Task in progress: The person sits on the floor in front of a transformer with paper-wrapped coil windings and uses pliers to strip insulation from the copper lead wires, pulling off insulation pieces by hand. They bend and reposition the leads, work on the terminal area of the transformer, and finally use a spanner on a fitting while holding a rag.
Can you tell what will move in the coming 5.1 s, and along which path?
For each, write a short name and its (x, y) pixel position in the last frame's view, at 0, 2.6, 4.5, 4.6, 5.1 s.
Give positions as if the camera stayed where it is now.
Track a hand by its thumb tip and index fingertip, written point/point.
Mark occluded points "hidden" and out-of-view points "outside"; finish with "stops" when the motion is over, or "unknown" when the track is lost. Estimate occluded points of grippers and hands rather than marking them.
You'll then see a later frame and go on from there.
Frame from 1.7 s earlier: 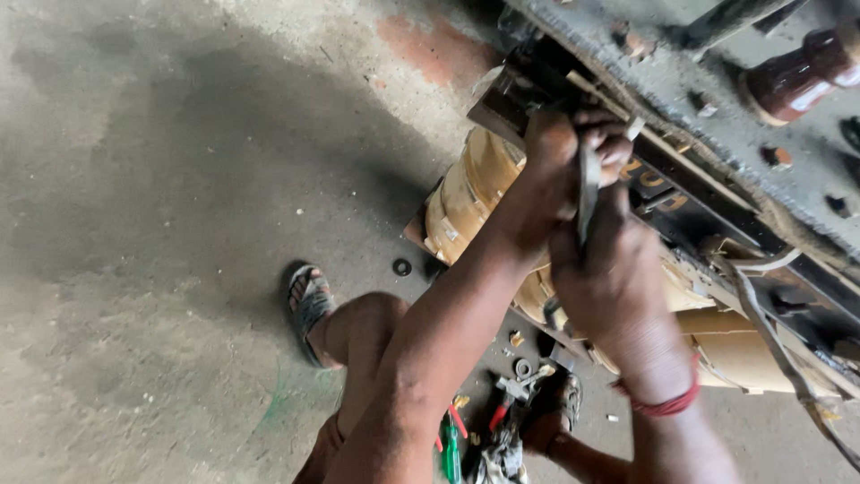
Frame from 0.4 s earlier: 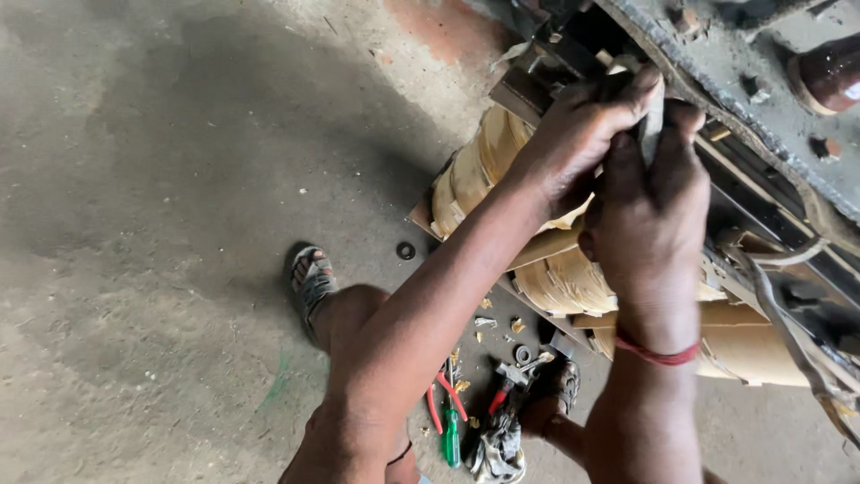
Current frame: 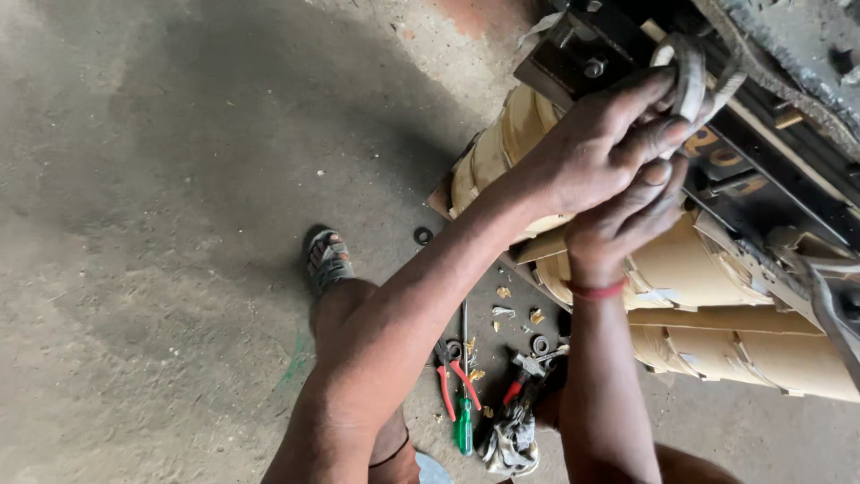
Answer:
white-wrapped lead wire: (689, 83) hidden (680, 142) (680, 141) (683, 148)
left hand: (681, 130)/(690, 91) (709, 52)/(705, 58) (644, 111)/(633, 103) (642, 110)/(632, 102) unknown
right hand: (664, 163)/(651, 139) (742, 130)/(694, 126) (699, 141)/(752, 154) (698, 138)/(755, 150) (720, 169)/(742, 156)

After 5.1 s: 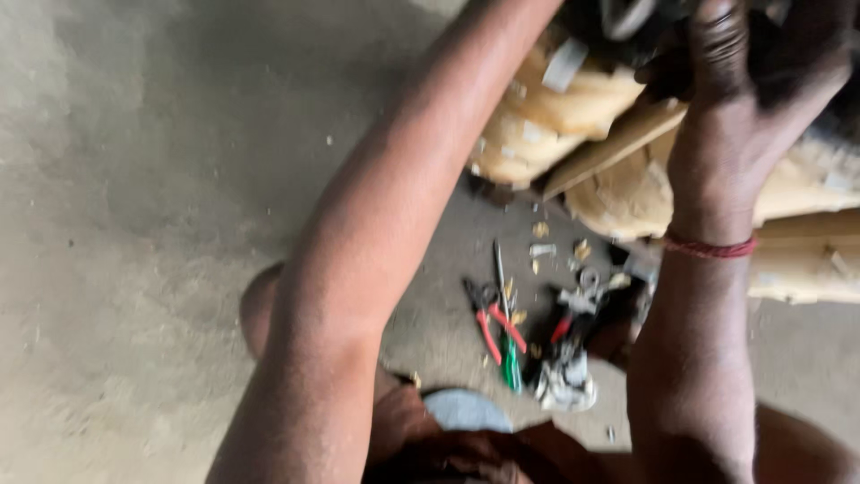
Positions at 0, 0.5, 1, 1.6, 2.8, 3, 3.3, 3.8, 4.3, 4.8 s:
red-handled pliers: (488, 313) (488, 313) (470, 304) (496, 210) (602, 99) (605, 97) (683, 140) (730, 104) (776, 69) (682, 76)
right hand: (731, 18)/outside (490, 349)/(522, 331) (502, 314)/(508, 314) (532, 240)/(545, 236) (591, 93)/(568, 48) (589, 89)/(569, 65) (624, 116)/(611, 108) (630, 113)/(621, 120) (717, 139)/(727, 145) (641, 132)/(618, 141)

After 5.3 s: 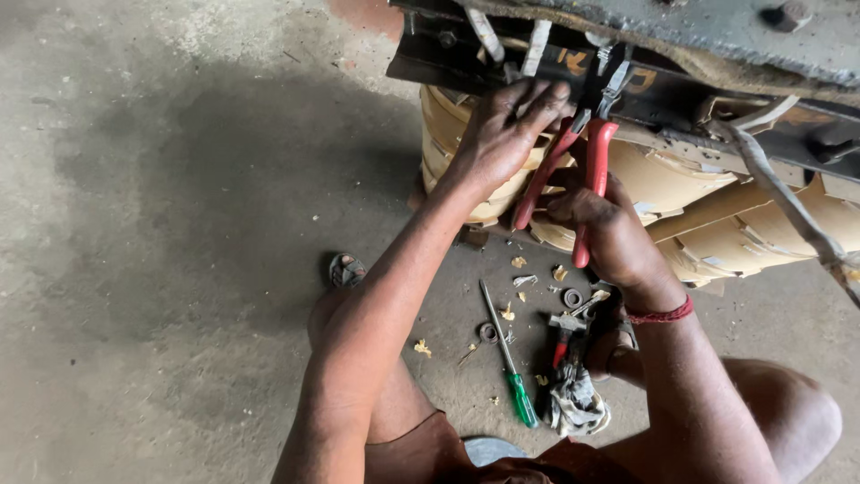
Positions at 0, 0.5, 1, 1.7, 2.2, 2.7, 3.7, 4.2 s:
red-handled pliers: (589, 132) (586, 134) (593, 132) (682, 161) (613, 157) (596, 161) (577, 161) (584, 159)
white-wrapped lead wire: (536, 48) (532, 67) (545, 70) (543, 72) (541, 74) (527, 82) hidden hidden
left hand: (572, 93)/(568, 96) (512, 22)/(508, 26) (525, 33)/(529, 39) unknown
right hand: (574, 203)/(553, 159) (557, 202)/(561, 151) (556, 197)/(555, 165) (697, 222)/(646, 225) (597, 233)/(577, 163) (576, 233)/(569, 174) (518, 229)/(538, 198) (541, 232)/(555, 185)

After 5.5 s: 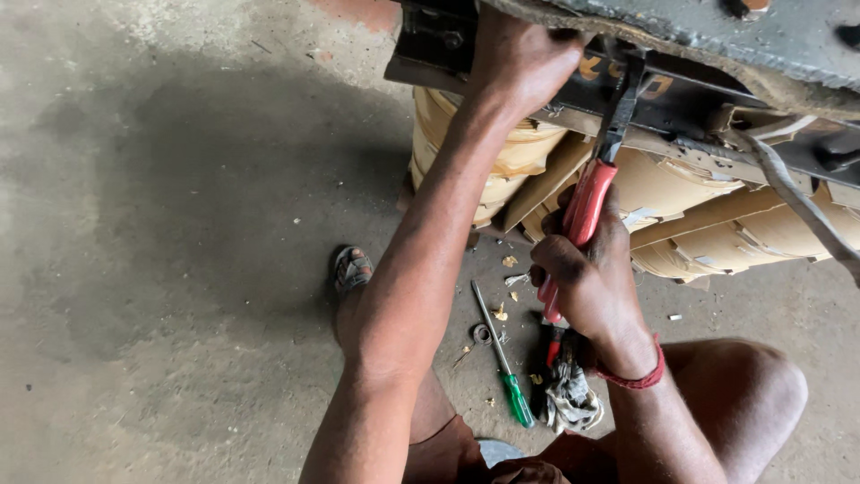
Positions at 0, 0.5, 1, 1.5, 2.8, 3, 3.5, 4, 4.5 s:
red-handled pliers: (598, 172) (599, 175) (613, 161) (625, 157) (621, 153) (626, 146) (642, 141) (612, 179) (632, 151)
white-wrapped lead wire: hidden hidden hidden hidden hidden hidden (539, 84) (554, 61) (571, 58)
left hand: (587, 25)/(576, 13) (580, 37)/(572, 22) (574, 39)/(567, 13) (575, 44)/(566, 22) (569, 29)/(553, 11) (560, 28)/(557, 15) (528, 29)/(523, 28) outside/(539, 18) (552, 5)/(546, 20)
right hand: (540, 249)/(562, 206) (565, 250)/(568, 183) (608, 238)/(586, 177) (624, 240)/(591, 162) (588, 229)/(602, 168) (595, 232)/(605, 180) (618, 229)/(608, 179) (625, 254)/(591, 172) (593, 223)/(592, 178)

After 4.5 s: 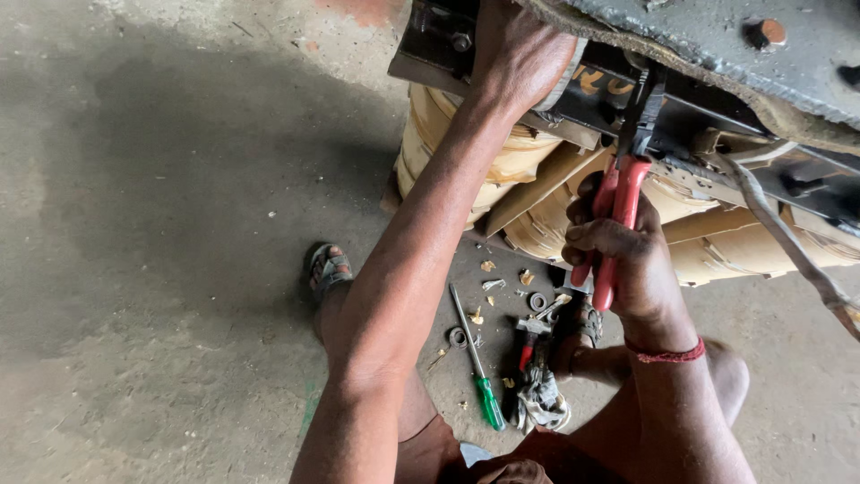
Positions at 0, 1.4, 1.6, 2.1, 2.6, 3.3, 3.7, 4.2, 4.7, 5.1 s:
red-handled pliers: (626, 167) (636, 159) (664, 132) (472, 354) (435, 333) stops
white-wrapped lead wire: (566, 73) (549, 82) (552, 82) (546, 62) (552, 62) (564, 63) stops
left hand: (552, 20)/(544, 33) (544, 0)/(533, 6) (544, 1)/(533, 5) (521, 33)/(514, 19) outside (684, 200)/(684, 177) (578, 54)/(588, 46) (596, 32)/(604, 4) (528, 52)/(538, 38) (485, 185)/(489, 177)
right hand: (585, 234)/(585, 191) (644, 229)/(603, 179) (649, 208)/(608, 157) (465, 368)/(476, 354) (483, 351)/(471, 328) outside outside (627, 176)/(629, 154) (606, 67)/(602, 47) (610, 61)/(602, 44)

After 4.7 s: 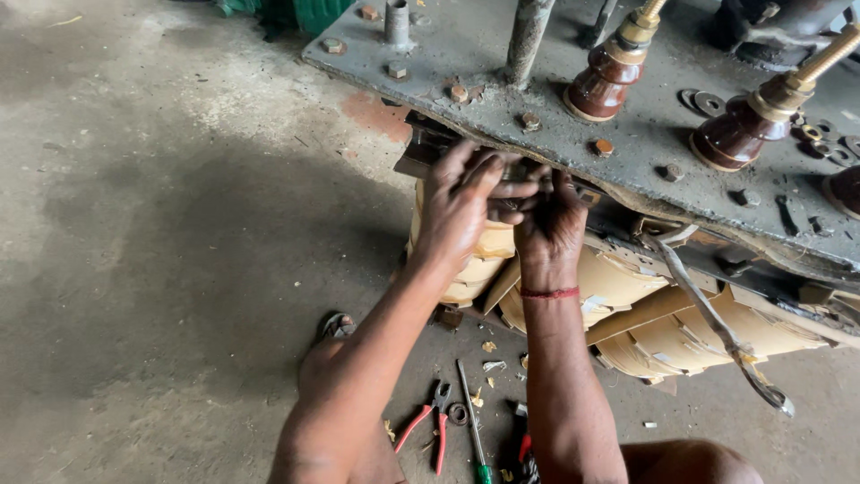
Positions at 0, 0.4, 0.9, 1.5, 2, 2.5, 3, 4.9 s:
left hand: (492, 165)/(500, 157) (474, 264)/(478, 258) (469, 259)/(472, 253) (465, 264)/(465, 256) (464, 265)/(461, 255) (461, 267)/(458, 256) stops
right hand: (564, 178)/(560, 164) (567, 174)/(559, 162) (571, 162)/(565, 152) (573, 167)/(564, 159) (580, 168)/(568, 158) stops

